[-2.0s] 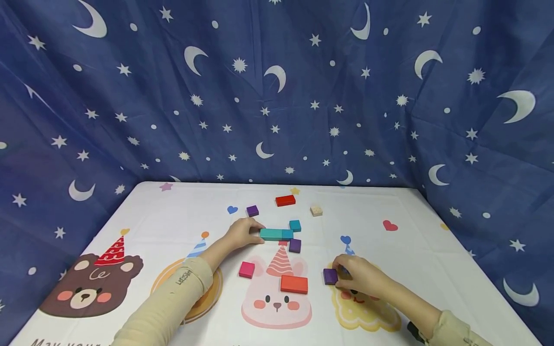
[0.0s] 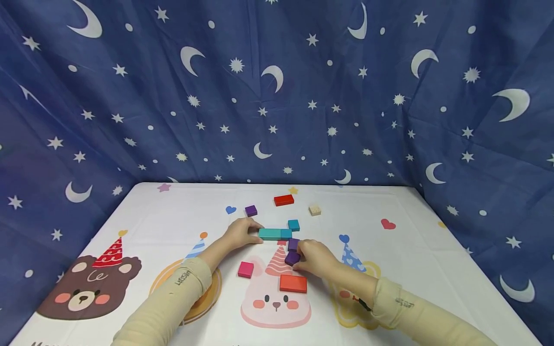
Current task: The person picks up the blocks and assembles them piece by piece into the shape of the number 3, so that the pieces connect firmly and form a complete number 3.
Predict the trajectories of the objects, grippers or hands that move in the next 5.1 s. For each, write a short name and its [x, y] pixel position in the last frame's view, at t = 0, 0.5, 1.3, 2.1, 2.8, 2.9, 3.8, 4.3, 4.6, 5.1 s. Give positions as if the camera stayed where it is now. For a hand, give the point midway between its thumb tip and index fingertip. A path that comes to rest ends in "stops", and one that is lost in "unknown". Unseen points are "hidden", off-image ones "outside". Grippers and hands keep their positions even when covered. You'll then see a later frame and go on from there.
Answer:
left hand: [263, 235] [262, 235] [263, 235] [262, 234] [262, 234] [263, 234] [262, 233] [257, 232] [254, 233] [250, 239]

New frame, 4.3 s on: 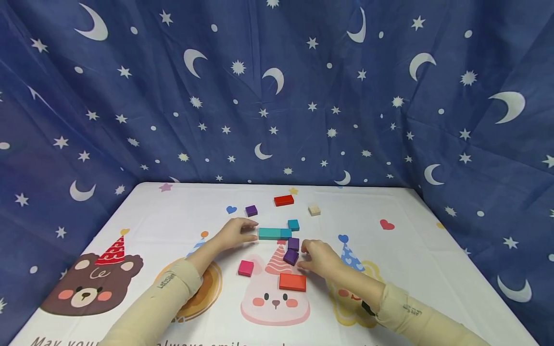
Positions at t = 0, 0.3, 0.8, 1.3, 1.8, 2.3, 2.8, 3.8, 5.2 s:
orange rectangular block: [293, 282] [293, 282] [293, 282] [293, 282] [293, 282] [293, 282] [292, 282] [285, 278] [269, 262]
left hand: [257, 231] [255, 233] [250, 239] [248, 247] [246, 253] [246, 267] [244, 269] [243, 267] [238, 269]
right hand: [298, 261] [300, 263] [302, 263] [299, 266] [297, 273] [298, 284] [298, 285] [291, 279] [275, 265]

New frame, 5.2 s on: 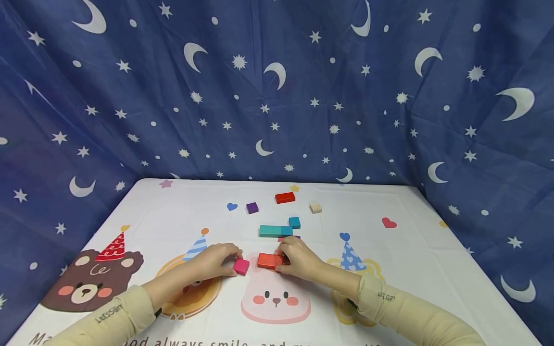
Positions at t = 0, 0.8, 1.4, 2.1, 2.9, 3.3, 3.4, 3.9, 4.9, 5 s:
pink cube block: [241, 266] [245, 261] [249, 258] stops
left hand: [238, 267] [243, 261] [247, 256] [249, 253] [251, 253] [251, 254] [251, 254] [250, 254] [254, 253] [255, 250]
right hand: [276, 263] [276, 264] [276, 264] [277, 264] [277, 264] [278, 264] [278, 264] [278, 264] [284, 254] [285, 251]

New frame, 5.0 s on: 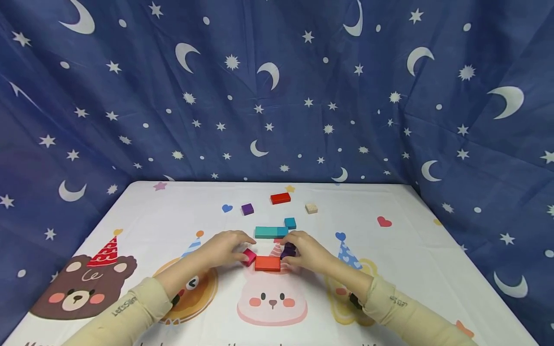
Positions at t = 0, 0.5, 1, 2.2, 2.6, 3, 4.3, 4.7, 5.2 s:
left hand: [250, 251] [251, 239] [251, 232] [258, 231] stops
right hand: [281, 252] [286, 241] [292, 234] [310, 215] [313, 209] [307, 205] [311, 208] stops

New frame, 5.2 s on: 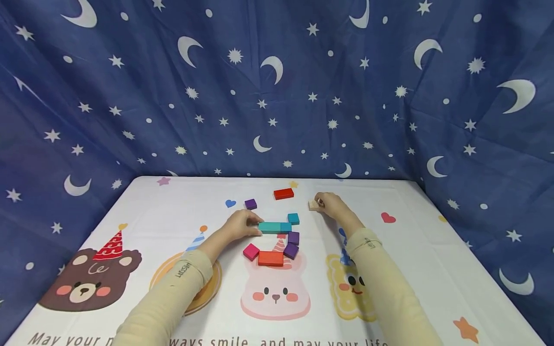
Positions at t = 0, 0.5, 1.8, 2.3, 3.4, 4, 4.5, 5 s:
cream cube block: [313, 205] [308, 204] [290, 206] stops
right hand: [316, 205] [311, 205] [293, 207] stops

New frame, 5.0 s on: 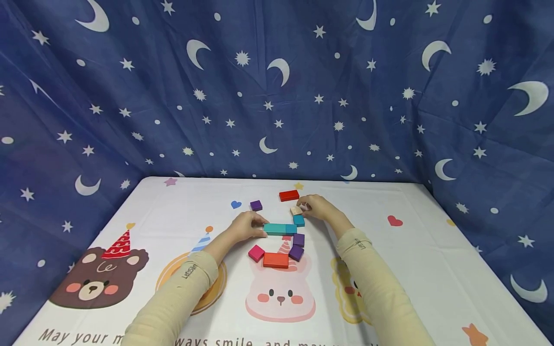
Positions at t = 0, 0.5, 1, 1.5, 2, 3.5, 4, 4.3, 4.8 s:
left hand: [267, 229] [267, 229] [267, 229] [267, 229] [267, 227] [246, 206] [251, 207] stops
right hand: [299, 211] [299, 211] [299, 211] [299, 210] [301, 209] [300, 192] [295, 193] stops

